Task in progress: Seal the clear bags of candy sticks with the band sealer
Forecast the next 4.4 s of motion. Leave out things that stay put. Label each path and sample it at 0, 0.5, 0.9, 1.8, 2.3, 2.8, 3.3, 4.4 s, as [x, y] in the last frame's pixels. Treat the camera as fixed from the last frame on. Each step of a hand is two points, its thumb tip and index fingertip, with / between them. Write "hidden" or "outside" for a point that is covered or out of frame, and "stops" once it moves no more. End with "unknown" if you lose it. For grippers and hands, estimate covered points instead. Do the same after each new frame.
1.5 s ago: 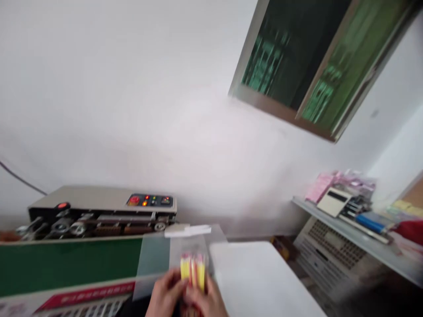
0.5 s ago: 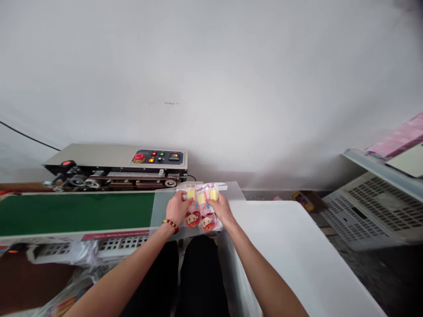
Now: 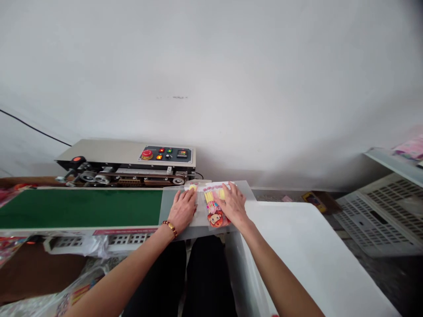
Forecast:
clear bag of yellow candy sticks: [190, 199] [171, 200] [124, 203] [124, 203] hidden hidden hidden hidden
clear bag of yellow candy sticks: [213, 208] [204, 208] [191, 203] [111, 204] [111, 204] hidden hidden hidden
clear bag of pink and orange candy sticks: hidden hidden hidden [195, 204] [193, 208] [189, 211] [187, 208] [182, 212]
left hand: [194, 204]/[198, 194] [174, 203]/[179, 190] [182, 204]/[189, 196] [195, 206]/[199, 196] [194, 214]/[198, 198] [193, 192]/[192, 192] [193, 191]/[191, 191] [193, 203]/[191, 203]
right hand: [217, 198]/[222, 185] [202, 203]/[199, 194] [194, 198]/[191, 189] [203, 197]/[200, 191] [201, 185]/[198, 187] stops

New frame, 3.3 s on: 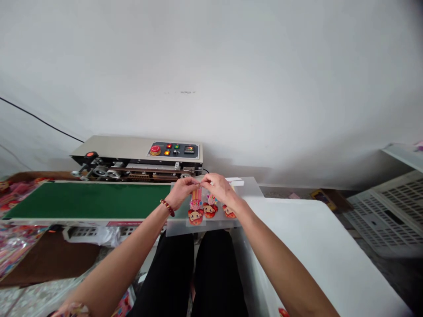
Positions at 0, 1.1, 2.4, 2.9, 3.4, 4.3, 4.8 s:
clear bag of pink and orange candy sticks: [196, 203] [191, 210] [165, 226] [7, 272] [67, 265] [196, 197] [181, 197]
pink candy stick: hidden hidden [197, 181] [143, 206] [98, 228] hidden hidden
left hand: [202, 187]/[199, 187] [203, 198]/[200, 198] [173, 210]/[173, 208] outside [54, 254]/[63, 253] [195, 204]/[199, 192] [182, 200]/[185, 187]
right hand: [204, 182]/[203, 184] [208, 181]/[205, 185] [209, 171]/[212, 172] [129, 255]/[128, 258] [100, 248]/[108, 234] [215, 189]/[213, 185] [213, 202]/[213, 195]

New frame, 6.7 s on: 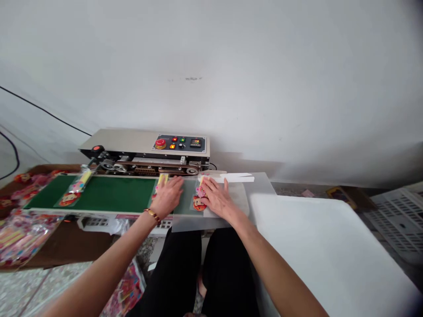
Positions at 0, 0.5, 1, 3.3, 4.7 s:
clear bag of yellow candy sticks: [161, 189] [108, 190] hidden hidden hidden
clear bag of candy sticks: [200, 194] [186, 193] hidden hidden hidden
left hand: [180, 189]/[187, 182] [185, 192]/[189, 181] [203, 227]/[212, 214] [239, 251]/[244, 239] [221, 193]/[220, 182]
right hand: [202, 195]/[199, 185] [282, 236]/[277, 225] outside unknown

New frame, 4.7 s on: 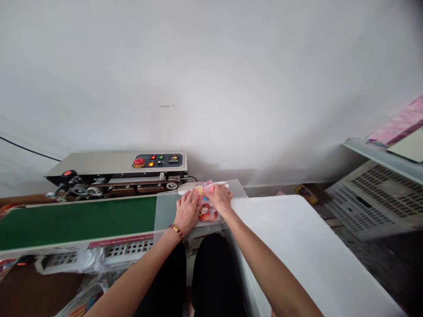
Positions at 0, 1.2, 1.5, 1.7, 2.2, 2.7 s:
clear bag of pink and orange candy sticks: [196, 201] [84, 206] [84, 206] [84, 206] [84, 206] hidden
clear bag of pink candy sticks: [207, 204] [185, 207] [177, 207] [158, 208] [96, 214] [96, 214]
clear bag of pink candy sticks: hidden hidden [199, 205] [190, 206] [174, 206] [117, 212]
clear bag of pink candy sticks: hidden [209, 197] [209, 197] [209, 197] [202, 203] [185, 204]
left hand: [200, 202]/[198, 192] [178, 204]/[183, 196] [177, 205]/[181, 193] [160, 205]/[165, 195] [176, 208]/[179, 197] [186, 208]/[189, 196]
right hand: [205, 191]/[212, 188] [189, 200]/[186, 193] [200, 202]/[198, 195] [188, 202]/[188, 196] [200, 203]/[197, 194] [198, 201]/[196, 192]

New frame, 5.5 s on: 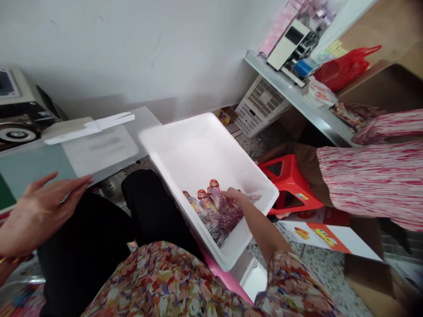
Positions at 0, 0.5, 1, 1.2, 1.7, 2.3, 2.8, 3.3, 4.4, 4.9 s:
clear bag of pink and orange candy sticks: hidden hidden [220, 191] [199, 176] [89, 155] [77, 139] [74, 155] [71, 157] outside outside
clear bag of yellow candy sticks: hidden hidden hidden hidden hidden [95, 140] [98, 147] [102, 151] [66, 159] [51, 165]
clear bag of yellow candy sticks: hidden hidden hidden hidden hidden hidden [115, 144] [111, 147] [90, 153] [89, 154]
left hand: [82, 191]/[91, 176] [83, 195]/[93, 185] [113, 190]/[121, 179] [161, 195]/[166, 174] [107, 161]/[115, 157] [83, 139]/[57, 127] [74, 156]/[77, 147] [78, 158]/[72, 144] [27, 169]/[37, 158] [45, 167]/[50, 154]
right hand: [219, 194]/[226, 198] [215, 199]/[219, 199] [216, 187]/[219, 190] [201, 184]/[200, 181] [118, 145]/[122, 154] [76, 130]/[94, 123] [87, 129]/[88, 125] [67, 133]/[67, 135] [55, 145]/[48, 145] [81, 145]/[77, 141]

